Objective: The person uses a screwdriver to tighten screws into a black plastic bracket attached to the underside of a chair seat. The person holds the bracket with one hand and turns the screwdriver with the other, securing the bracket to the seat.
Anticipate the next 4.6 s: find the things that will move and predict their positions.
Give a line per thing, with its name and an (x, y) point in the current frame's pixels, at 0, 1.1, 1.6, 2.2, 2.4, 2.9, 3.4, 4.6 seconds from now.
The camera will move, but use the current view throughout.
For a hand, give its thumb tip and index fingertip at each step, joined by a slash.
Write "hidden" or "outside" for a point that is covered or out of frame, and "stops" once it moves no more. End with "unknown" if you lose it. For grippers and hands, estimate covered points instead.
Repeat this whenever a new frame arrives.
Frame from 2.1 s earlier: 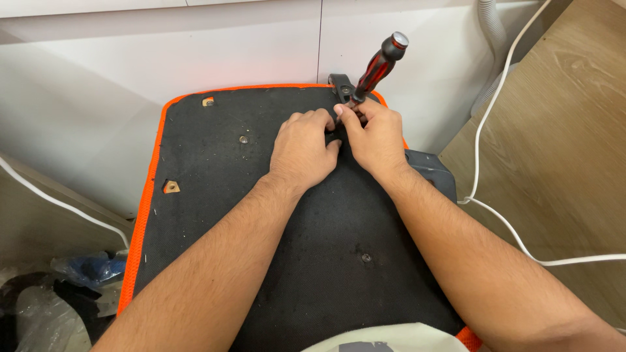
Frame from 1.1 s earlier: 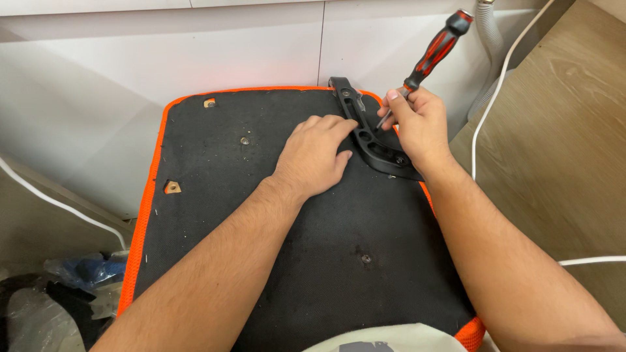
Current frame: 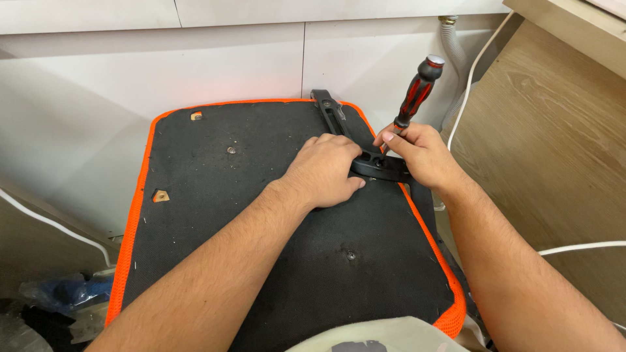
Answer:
left hand: (359, 186)/(356, 155) (383, 187)/(379, 160) stops
right hand: (385, 137)/(378, 146) (441, 43)/(418, 65) (434, 51)/(414, 70) (438, 42)/(412, 63) (416, 45)/(393, 75) (453, 38)/(417, 62) (430, 48)/(415, 64) (427, 47)/(405, 71)

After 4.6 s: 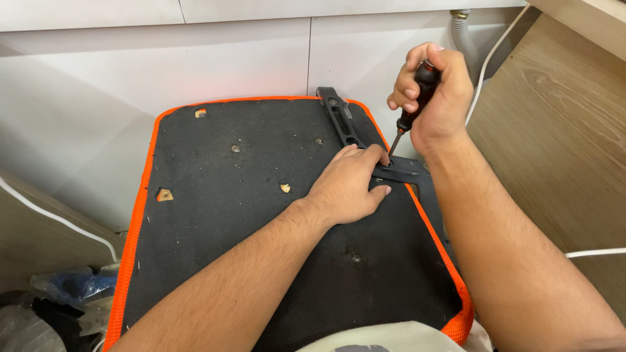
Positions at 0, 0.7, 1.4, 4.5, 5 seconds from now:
left hand: (387, 191)/(384, 164) (387, 190)/(384, 163) (388, 192)/(385, 164) (369, 150)/(358, 140) (370, 149)/(358, 140)
right hand: (439, 43)/(415, 68) (461, 45)/(433, 61) (460, 40)/(434, 63) unknown

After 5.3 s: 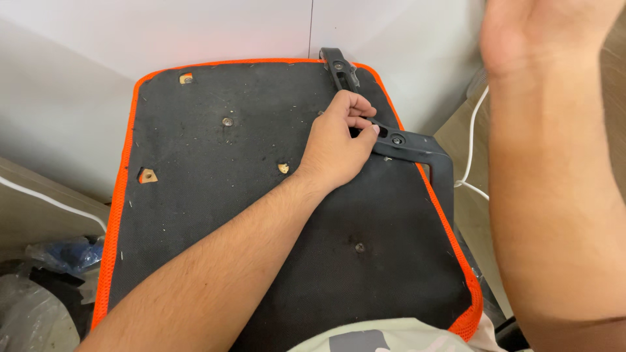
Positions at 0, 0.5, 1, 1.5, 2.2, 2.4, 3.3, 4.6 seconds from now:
red and black screwdriver: hidden (449, 60) (439, 69) (440, 68) (441, 70) (435, 71) (434, 77) (460, 70)
left hand: (377, 128)/(370, 111) (393, 165)/(398, 137) (394, 166)/(397, 134) (394, 171)/(398, 134) (393, 172)/(397, 135) (394, 174)/(398, 129) (394, 169)/(396, 139) (396, 181)/(403, 144)

